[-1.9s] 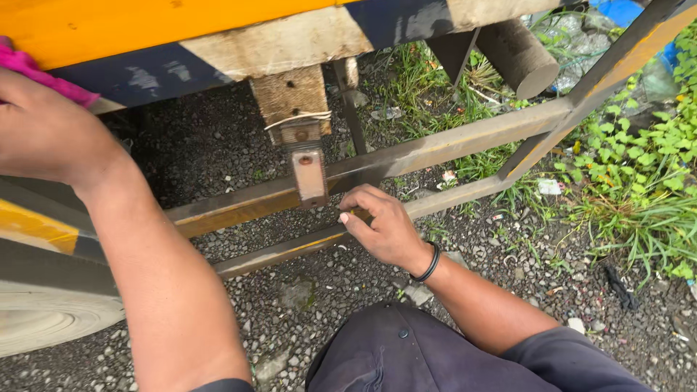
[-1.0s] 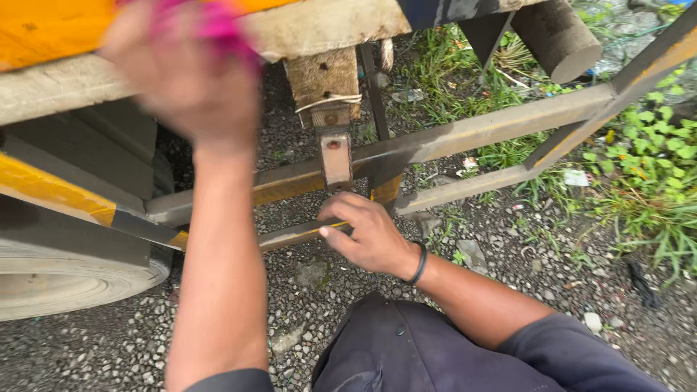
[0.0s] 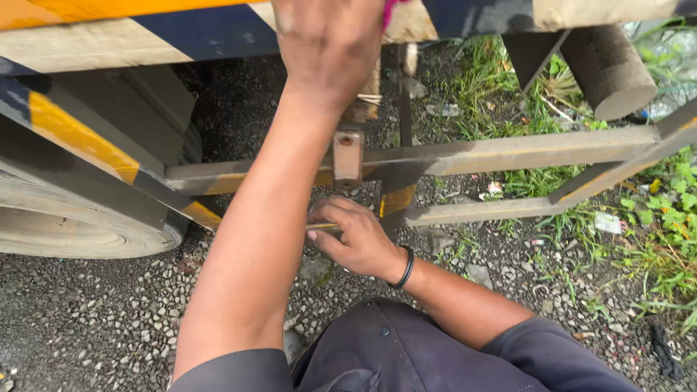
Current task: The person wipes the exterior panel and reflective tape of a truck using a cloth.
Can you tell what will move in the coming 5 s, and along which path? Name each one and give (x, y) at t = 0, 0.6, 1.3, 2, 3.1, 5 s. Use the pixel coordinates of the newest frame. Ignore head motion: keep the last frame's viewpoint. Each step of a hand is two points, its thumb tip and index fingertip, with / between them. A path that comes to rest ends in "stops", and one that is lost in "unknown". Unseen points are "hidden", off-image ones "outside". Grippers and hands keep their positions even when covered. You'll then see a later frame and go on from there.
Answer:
pink cloth: (390, 11) (293, 14) (189, 14) outside outside outside
left hand: (356, 3)/outside (256, 14)/outside (173, 6)/outside outside outside (375, 8)/outside
right hand: (316, 230)/(317, 217) (325, 153)/(341, 101) (331, 146)/(338, 106) (334, 147)/(338, 113) (336, 146)/(338, 116) (323, 147)/(332, 118)

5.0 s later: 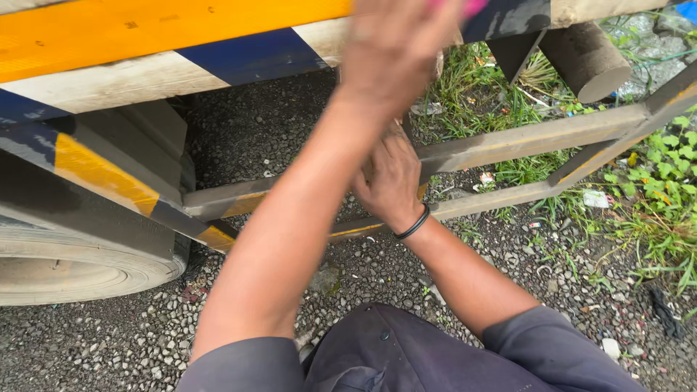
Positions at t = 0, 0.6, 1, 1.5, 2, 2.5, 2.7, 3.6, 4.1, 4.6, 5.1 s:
pink cloth: (463, 7) (69, 29) (8, 58) outside (228, 90) (171, 224) (163, 249) (13, 270) outside outside outside
left hand: (408, 18)/outside (101, 52)/(63, 27) unknown
right hand: (353, 157)/(361, 127) (352, 159)/(352, 128) (350, 157)/(356, 131) (349, 158)/(349, 130) (339, 166)/(347, 140) (186, 249)/(193, 195) (174, 274)/(161, 225) (12, 297)/outside outside outside outside

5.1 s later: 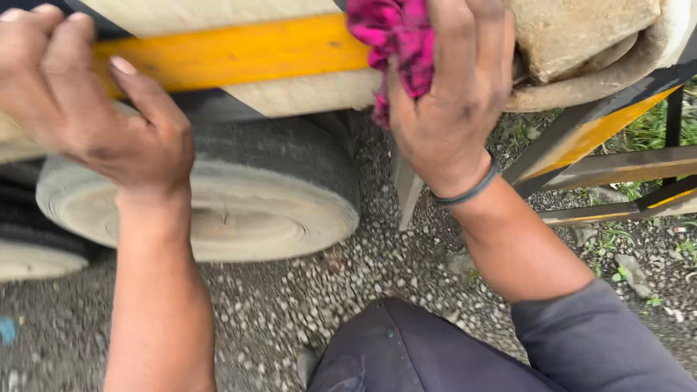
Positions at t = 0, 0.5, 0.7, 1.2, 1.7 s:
pink cloth: (394, 46) (265, 51) (353, 52) (323, 44) (291, 41)
left hand: (124, 78)/(94, 28) (130, 53)/outside (126, 57)/(93, 2) (135, 57)/(98, 8) (141, 68)/(101, 10)
right hand: (412, 61)/(420, 8) (282, 72)/(261, 46) (361, 15)/(368, 25) (333, 35)/(324, 17) (291, 61)/(267, 24)

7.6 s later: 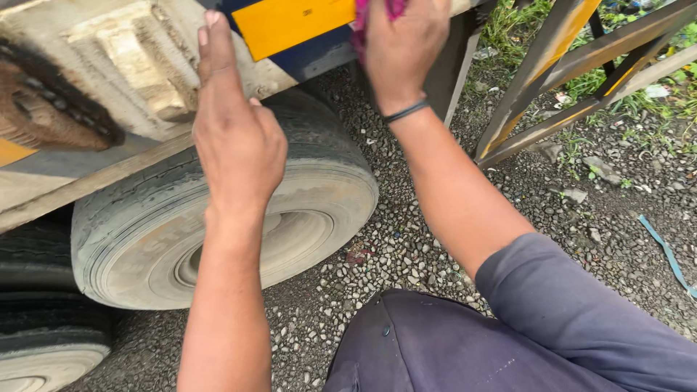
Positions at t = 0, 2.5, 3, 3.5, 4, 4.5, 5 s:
pink cloth: (376, 15) hidden hidden outside (289, 80) (166, 211) (12, 148)
left hand: (239, 104)/(211, 26) (246, 99)/(215, 13) (254, 94)/(219, 12) (264, 94)/(228, 19) (263, 137)/(233, 78) (6, 248)/outside outside

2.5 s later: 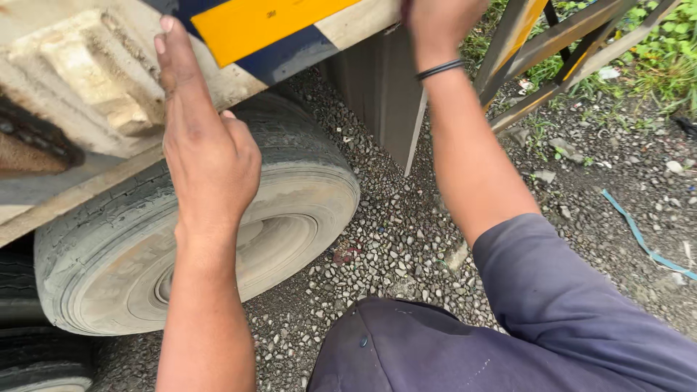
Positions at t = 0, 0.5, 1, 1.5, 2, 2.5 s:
pink cloth: hidden hidden outside (254, 94) (137, 246) outside
left hand: (210, 119)/(165, 35) (218, 113)/(169, 32) (229, 112)/(180, 39) (233, 158)/(193, 102) outside outside

